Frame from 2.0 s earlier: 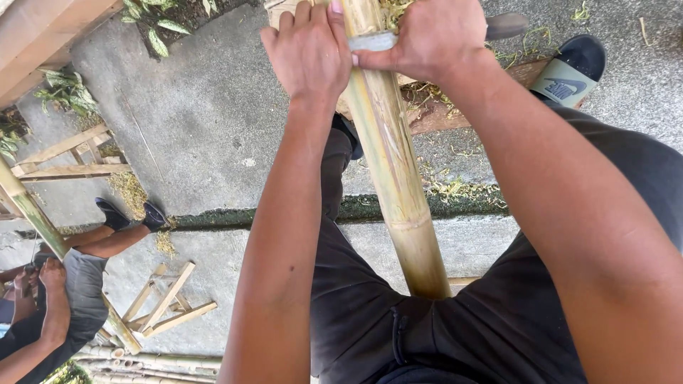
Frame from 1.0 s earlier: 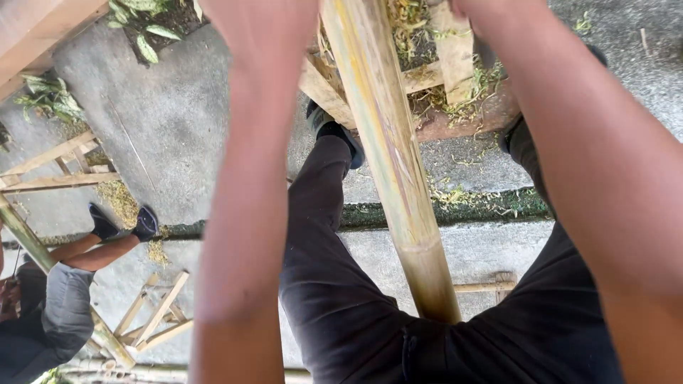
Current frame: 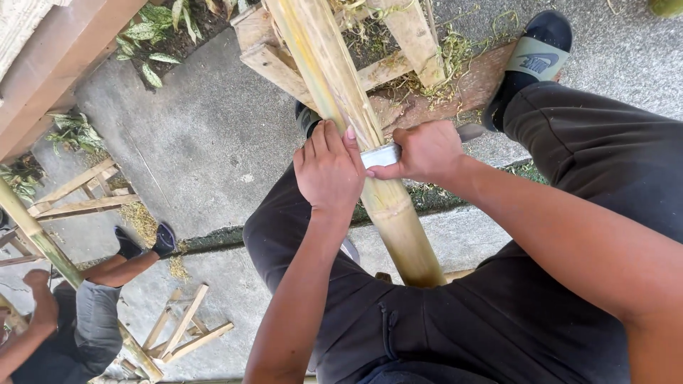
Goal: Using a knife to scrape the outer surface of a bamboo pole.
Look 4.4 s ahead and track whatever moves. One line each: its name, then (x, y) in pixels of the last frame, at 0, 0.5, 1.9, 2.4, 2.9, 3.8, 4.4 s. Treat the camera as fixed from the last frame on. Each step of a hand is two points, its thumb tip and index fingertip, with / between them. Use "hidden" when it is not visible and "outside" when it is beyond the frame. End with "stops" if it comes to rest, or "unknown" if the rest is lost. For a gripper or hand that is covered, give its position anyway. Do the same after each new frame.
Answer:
long steel knife with dark handle: (391, 155) (374, 124) (374, 122) (370, 111) (373, 114) (369, 113) (362, 87)
left hand: (349, 130)/(329, 122) (333, 98)/(323, 116) (337, 92)/(318, 107) (332, 83)/(314, 98) (337, 82)/(317, 99) (329, 83)/(316, 98) (318, 52)/(311, 75)
right hand: (370, 177)/(411, 153) (353, 150)/(393, 129) (352, 145)/(397, 126) (347, 136)/(393, 118) (352, 138)/(395, 122) (347, 137)/(394, 122) (337, 109)/(389, 92)

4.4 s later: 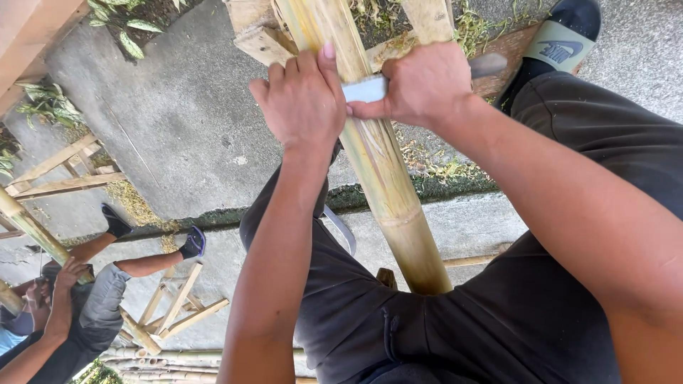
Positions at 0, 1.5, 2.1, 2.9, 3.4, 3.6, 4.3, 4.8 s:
long steel knife with dark handle: (376, 89) hidden (392, 123) (373, 63) (401, 126) (391, 109) (390, 114) (374, 85)
left hand: (326, 50)/(316, 72) (284, 85)/(264, 72) (343, 97)/(317, 77) (323, 32)/(292, 5) (361, 107)/(329, 77) (346, 83)/(315, 60) (347, 89)/(312, 70) (326, 59)/(296, 45)
right hand: (347, 115)/(406, 94) outside/(390, 2) (371, 145)/(424, 116) (352, 90)/(404, 64) (380, 151)/(425, 124) (368, 135)/(413, 112) (366, 138)/(416, 112) (353, 115)/(400, 86)

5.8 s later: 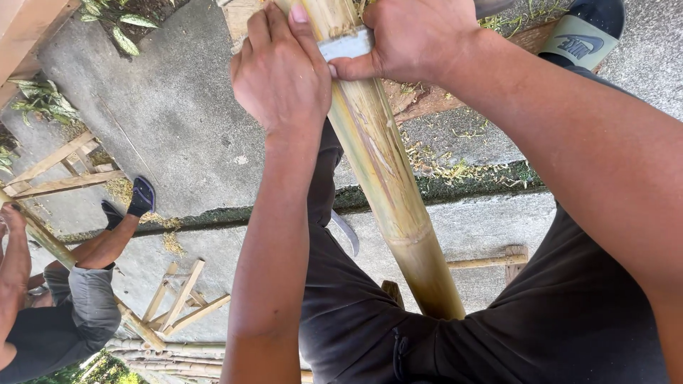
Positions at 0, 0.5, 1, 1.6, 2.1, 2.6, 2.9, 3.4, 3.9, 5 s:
long steel knife with dark handle: (357, 44) (361, 24) outside (390, 109) (368, 52) (387, 84) (398, 102) (383, 83) (404, 122) (392, 108)
left hand: (296, 15)/(272, 8) outside (322, 1)/outside (344, 90)/(302, 70) (313, 25)/(277, 13) outside/(290, 8) (348, 84)/(299, 61) (331, 46)/(288, 30) (355, 93)/(306, 71) (343, 85)/(291, 68)

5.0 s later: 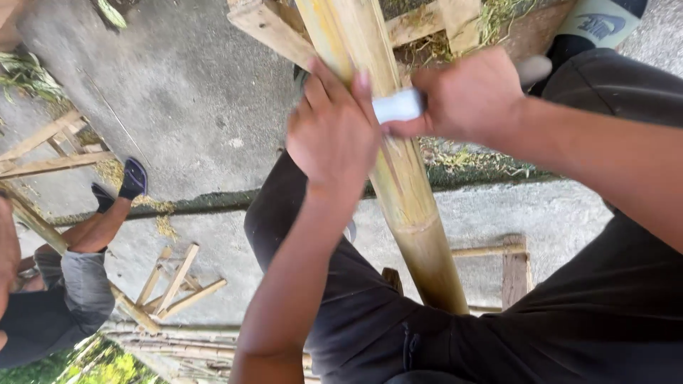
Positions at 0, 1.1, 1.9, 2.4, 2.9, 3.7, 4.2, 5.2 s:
long steel knife with dark handle: (406, 105) outside (549, 67) outside outside outside outside outside
pale scraped bamboo pole: (397, 165) (397, 165) (386, 99) (395, 91) (384, 81) (371, 82) (373, 85) (384, 109)
right hand: (387, 135)/(432, 102) (346, 6)/outside (530, 72)/(503, 75) outside/(511, 8) outside/(514, 3) outside/(493, 3) (511, 1)/(490, 15) (491, 18)/(484, 32)

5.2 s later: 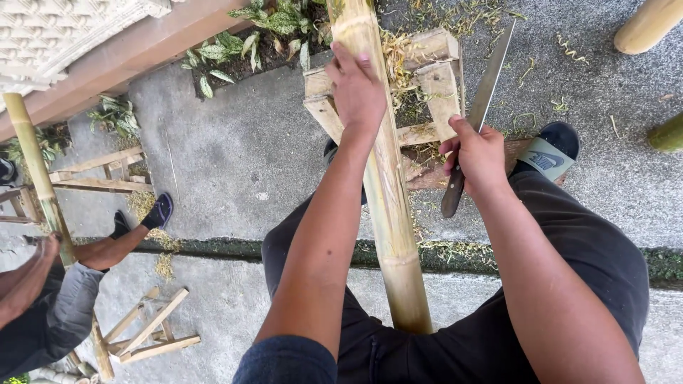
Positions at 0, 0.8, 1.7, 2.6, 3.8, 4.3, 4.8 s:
long steel knife with dark handle: (478, 112) (466, 116) (454, 121) (445, 127) (379, 132) (395, 125) (380, 50)
pale scraped bamboo pole: (382, 155) (386, 150) (383, 149) (381, 155) (372, 153) (368, 156) (364, 146)
left hand: (361, 57)/(331, 46) (382, 127)/(347, 114) (372, 104)/(353, 101) (346, 110)/(353, 110) (405, 204)/(356, 180) (401, 205)/(354, 181) (398, 207)/(352, 182)
right hand: (455, 119)/(452, 128) (446, 119)/(441, 130) (435, 129)/(435, 138) (452, 118)/(430, 134) (359, 148)/(397, 119) (380, 133)/(418, 111) (370, 91)/(413, 64)

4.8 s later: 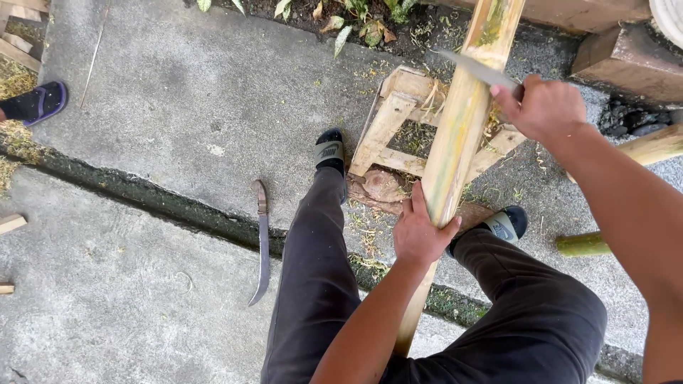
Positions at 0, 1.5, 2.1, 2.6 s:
long steel knife with dark handle: (510, 85) (492, 234) (514, 222) (515, 223)
pale scraped bamboo pole: (450, 155) (460, 164) stops
left hand: (459, 220)/(413, 180) (469, 230)/(418, 188) stops
right hand: (486, 113)/(519, 111) (471, 245)/(473, 253) (506, 230)/(498, 241) (505, 232)/(496, 246)

